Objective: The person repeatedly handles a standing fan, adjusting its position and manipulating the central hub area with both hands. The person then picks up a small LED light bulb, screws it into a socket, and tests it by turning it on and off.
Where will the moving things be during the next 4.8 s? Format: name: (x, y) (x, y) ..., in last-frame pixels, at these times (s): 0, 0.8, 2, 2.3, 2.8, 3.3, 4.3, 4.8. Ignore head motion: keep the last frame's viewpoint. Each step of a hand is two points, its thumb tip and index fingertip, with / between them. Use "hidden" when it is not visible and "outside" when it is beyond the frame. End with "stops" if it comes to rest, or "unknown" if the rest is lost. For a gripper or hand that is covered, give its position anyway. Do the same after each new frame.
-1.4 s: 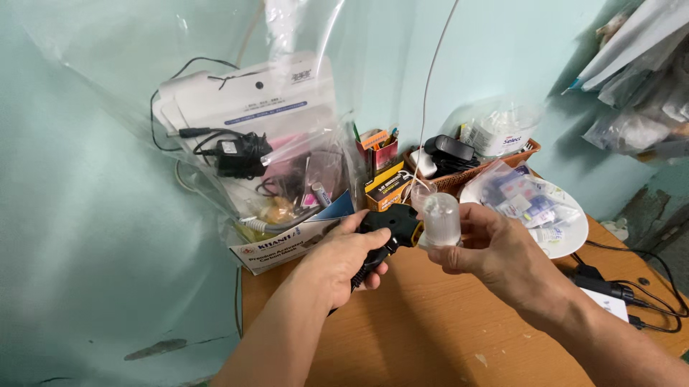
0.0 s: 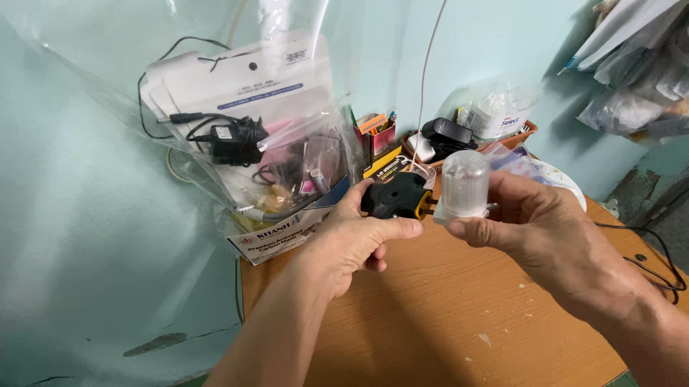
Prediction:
white LED plug-in night light: (464, 190) (434, 171) (411, 166) stops
black and yellow extension cord socket: (398, 198) (391, 195) (393, 211) (385, 209) stops
left hand: (420, 227)/(382, 184) (428, 216)/(409, 205) (438, 174)/(410, 222) (425, 162)/(399, 209) (350, 114)/(407, 204) (359, 111)/(402, 205) (363, 119)/(399, 214) (365, 114)/(404, 209)
right hand: (459, 227)/(457, 201) (457, 190)/(439, 165) (455, 174)/(429, 180) (453, 170)/(431, 182) (456, 166)/(430, 176) (456, 171)/(431, 182) stops

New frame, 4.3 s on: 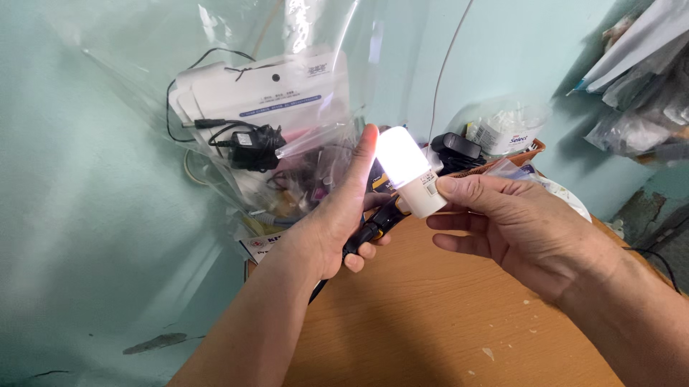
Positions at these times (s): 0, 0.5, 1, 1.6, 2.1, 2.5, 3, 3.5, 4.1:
white LED plug-in night light: (409, 172) (410, 169) (412, 169) (400, 168) (393, 172) (392, 169) (391, 173) (395, 168) (413, 175)
black and yellow extension cord socket: (386, 214) (386, 214) (388, 212) (384, 216) (382, 221) (382, 218) (385, 229) (383, 223) (405, 230)
left hand: (365, 129)/(401, 219) (367, 124)/(406, 215) (371, 127)/(405, 217) (423, 170)/(417, 211) (423, 180)/(405, 225) (418, 172)/(406, 219) (426, 182)/(407, 220) (421, 175)/(413, 221) (390, 149)/(417, 240)
right hand: (451, 179)/(431, 195) (449, 176)/(431, 192) (449, 175)/(429, 191) (443, 179)/(421, 191) (440, 182)/(421, 188) (431, 195)/(421, 184) (417, 203)/(421, 190) (424, 207)/(429, 180) (415, 246)/(398, 220)

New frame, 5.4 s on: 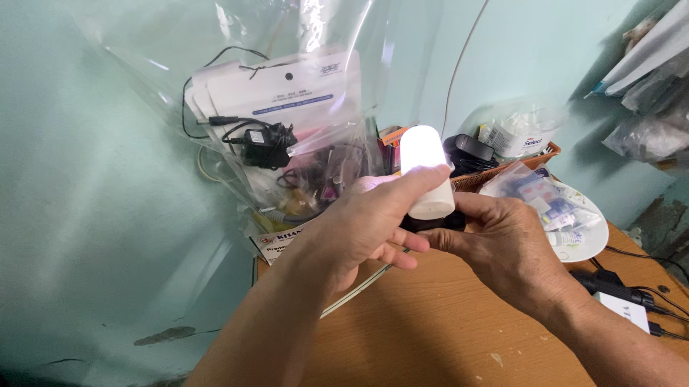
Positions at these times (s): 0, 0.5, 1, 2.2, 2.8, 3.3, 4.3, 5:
black and yellow extension cord socket: (433, 223) (436, 225) (437, 221) (420, 222) (402, 211) (402, 212) (397, 204) (396, 202)
left hand: (436, 169)/(440, 201) (432, 177)/(443, 201) (428, 170)/(439, 199) (402, 257)/(383, 238) (394, 237)/(374, 228) (398, 238)/(387, 224) (389, 229)/(374, 223) (388, 226)/(377, 221)
right hand: (428, 242)/(422, 212) (428, 238)/(424, 206) (427, 235)/(427, 214) (420, 240)/(415, 209) (479, 155)/(462, 175) (441, 179)/(428, 177) (449, 179)/(428, 186) (451, 178)/(430, 186)

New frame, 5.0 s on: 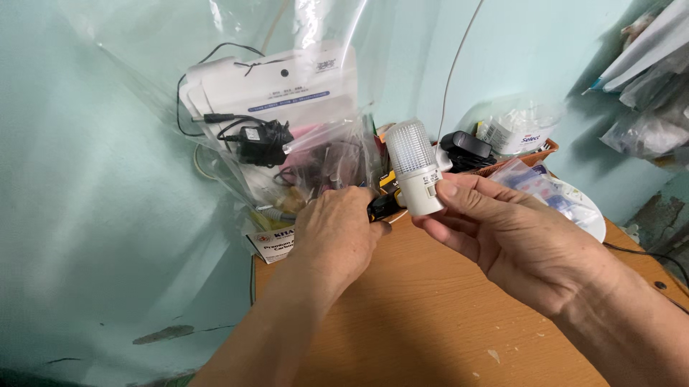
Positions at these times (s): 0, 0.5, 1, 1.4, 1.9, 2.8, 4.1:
black and yellow extension cord socket: (392, 203) (394, 208) (398, 208) (399, 207) (398, 205) (398, 207) (416, 221)
left hand: (384, 228)/(373, 223) (381, 229)/(370, 222) (389, 231)/(373, 225) (384, 227)/(372, 219) (374, 220)/(379, 209) (396, 236)/(381, 220) (417, 174)/(409, 212)
right hand: (449, 181)/(426, 188) (448, 180)/(430, 188) (453, 179)/(432, 188) (460, 183)/(435, 189) (461, 188)/(434, 194) (468, 209)/(460, 182) (426, 234)/(415, 207)

